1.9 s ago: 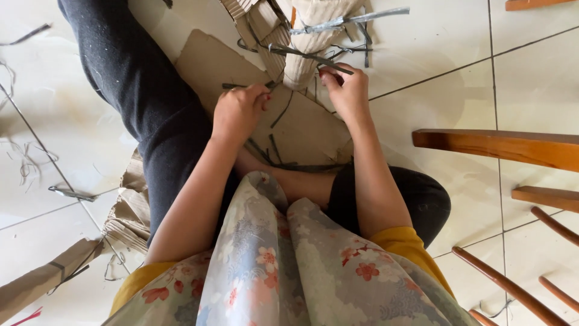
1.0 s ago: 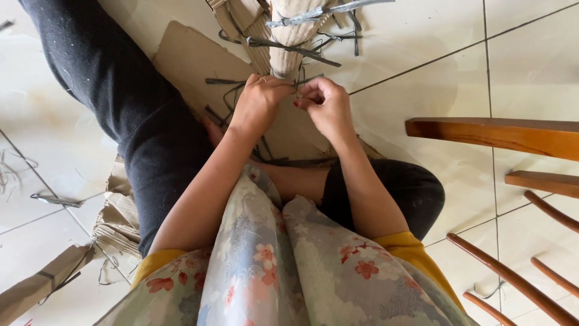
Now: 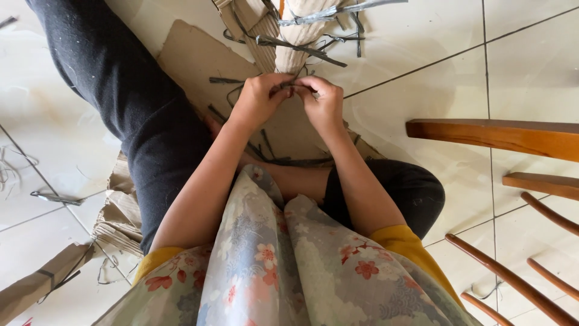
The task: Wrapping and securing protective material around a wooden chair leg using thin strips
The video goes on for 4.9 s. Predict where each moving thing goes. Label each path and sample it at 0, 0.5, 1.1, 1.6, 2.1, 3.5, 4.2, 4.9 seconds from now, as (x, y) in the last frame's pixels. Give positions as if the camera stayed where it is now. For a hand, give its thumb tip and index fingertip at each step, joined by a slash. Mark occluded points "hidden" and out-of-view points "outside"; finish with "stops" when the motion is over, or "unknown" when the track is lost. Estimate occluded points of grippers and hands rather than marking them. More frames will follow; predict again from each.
thin dark gray tying strip: (291, 84) (284, 88) (295, 95) (296, 91) (302, 94) (291, 88) (285, 93) (286, 80)
left hand: (287, 91)/(292, 79) (276, 95)/(278, 95) (278, 107)/(284, 97) (281, 97)/(283, 95) (292, 99)/(287, 98) (283, 93)/(287, 90) (272, 95)/(275, 93) (259, 75)/(262, 69)
right hand: (294, 86)/(294, 84) (291, 100)/(288, 97) (340, 69)/(343, 42) (332, 59)/(335, 59) (317, 100)/(316, 95) (302, 96)/(293, 91) (295, 122)/(291, 121) (311, 112)/(304, 108)

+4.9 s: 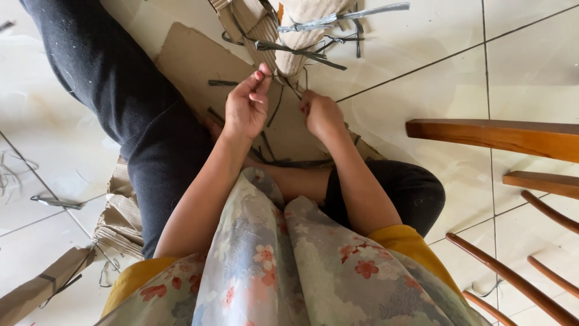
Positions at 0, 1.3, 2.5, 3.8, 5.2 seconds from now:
thin dark gray tying strip: (283, 81) (287, 80) (293, 82) stops
left hand: (256, 77)/(259, 71) (258, 66)/(269, 72) (285, 86)/(286, 89) (296, 78)/(294, 75) (297, 87)/(294, 81)
right hand: (309, 112)/(302, 109) (295, 86)/(300, 93) (299, 83)/(303, 94) (295, 92)/(292, 83) (291, 94)/(298, 85)

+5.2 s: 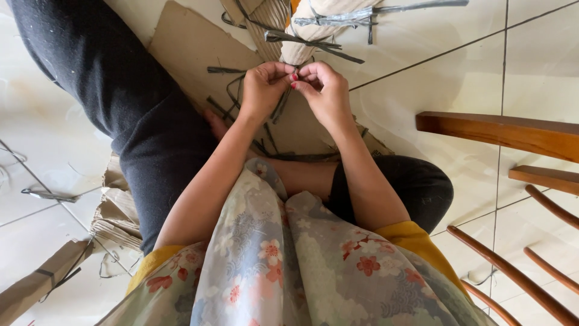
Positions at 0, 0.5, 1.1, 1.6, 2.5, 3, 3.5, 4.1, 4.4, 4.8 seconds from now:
wooden chair partly wrapped in cardboard: (317, 18) (317, 18) (317, 18) (317, 18) (317, 18) (317, 18) (317, 18) (327, 13) outside outside
thin dark gray tying strip: (296, 72) (295, 72) (295, 71) (295, 70) (295, 73) (290, 75) (294, 69) (283, 67) stops
left hand: (298, 78)/(295, 71) (293, 77)/(295, 74) (295, 77)/(295, 79) (289, 76)/(288, 75) (284, 85)/(290, 73) (274, 79)/(275, 72) (271, 72)/(272, 62) (266, 104)/(272, 92) (248, 119)/(255, 111) (259, 107)/(256, 85)
right hand: (292, 85)/(299, 76) (296, 80)/(299, 76) (302, 77)/(299, 71) (301, 74)/(304, 70) (303, 80)/(306, 72) (309, 81)/(310, 81) (320, 73)/(319, 69) (317, 57)/(329, 23) (316, 40)/(314, 43) (296, 51)/(296, 52)

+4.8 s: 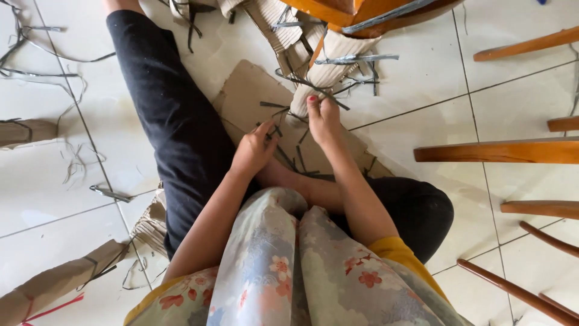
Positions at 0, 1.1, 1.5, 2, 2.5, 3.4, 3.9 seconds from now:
wooden chair partly wrapped in cardboard: (362, 18) outside outside outside (208, 18) (290, 11) (308, 13)
left hand: (276, 141)/(274, 122) (249, 96)/(240, 87) (245, 108)/(216, 87) (316, 155)/(300, 119) (337, 124)/(336, 84) (295, 152)/(272, 113) (237, 117)/(191, 85)
right hand: (311, 96)/(309, 97) (240, 88)/(255, 83) (221, 98)/(243, 84) (329, 76)/(344, 69) (322, 65)/(338, 47) (337, 96)/(361, 86) (334, 97)/(358, 88)

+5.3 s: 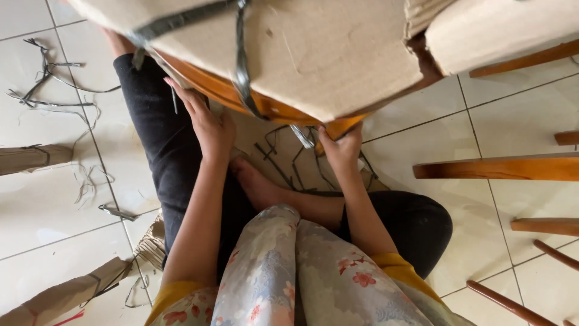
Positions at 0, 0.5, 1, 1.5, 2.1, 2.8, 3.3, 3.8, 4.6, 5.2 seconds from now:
wooden chair partly wrapped in cardboard: (312, 54) (308, 55) (282, 83) stops
torn piece of corrugated cardboard: (352, 119) (352, 119) (352, 119) (352, 119) (371, 106) (526, 173) outside (454, 192) (355, 185) (405, 204)
left hand: (218, 117)/(174, 82) (239, 130)/(198, 95) (284, 167)/(280, 132) (303, 186)/(316, 174) (311, 186)/(329, 182) (361, 164)/(354, 136) (336, 155)/(334, 155) (329, 160)/(325, 152) (284, 152)/(278, 152) (279, 168)/(286, 165)
right hand: (322, 131)/(342, 117) (310, 140)/(336, 123) (335, 177)/(346, 163) (336, 155)/(342, 148) (338, 123)/(341, 113) (379, 178)/(382, 147) (372, 161)/(401, 111) (351, 159)/(363, 143) (345, 170)/(334, 137) (385, 186)/(377, 160)

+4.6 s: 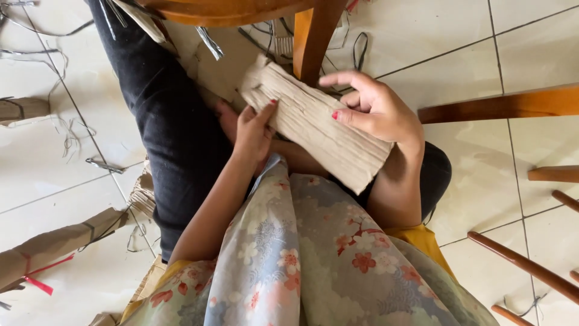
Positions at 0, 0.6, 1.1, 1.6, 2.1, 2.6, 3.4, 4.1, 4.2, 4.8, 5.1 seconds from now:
torn piece of corrugated cardboard: (317, 124) (339, 135) (334, 96) (306, 38) (326, 37) (319, 57) (314, 107) (320, 84) (322, 87) (343, 87) (331, 94)
left hand: (273, 100)/(267, 100) (265, 117)/(274, 114) (273, 107)/(261, 67) (291, 103)/(289, 104) (295, 116)/(287, 111) (295, 127)/(292, 114) (285, 126)/(296, 102) (316, 117)/(306, 65) (316, 109)/(312, 63) (314, 79)/(329, 74) (293, 65)/(323, 59)
right hand: (333, 116)/(320, 74) (375, 132)/(367, 99) (369, 134)/(351, 88) (327, 88)/(348, 113) (331, 78)/(346, 91) (334, 95)/(338, 99) (315, 126)/(323, 99) (326, 104)/(361, 48) (324, 107)/(364, 46) (326, 91)/(341, 71) (343, 88)/(358, 84)

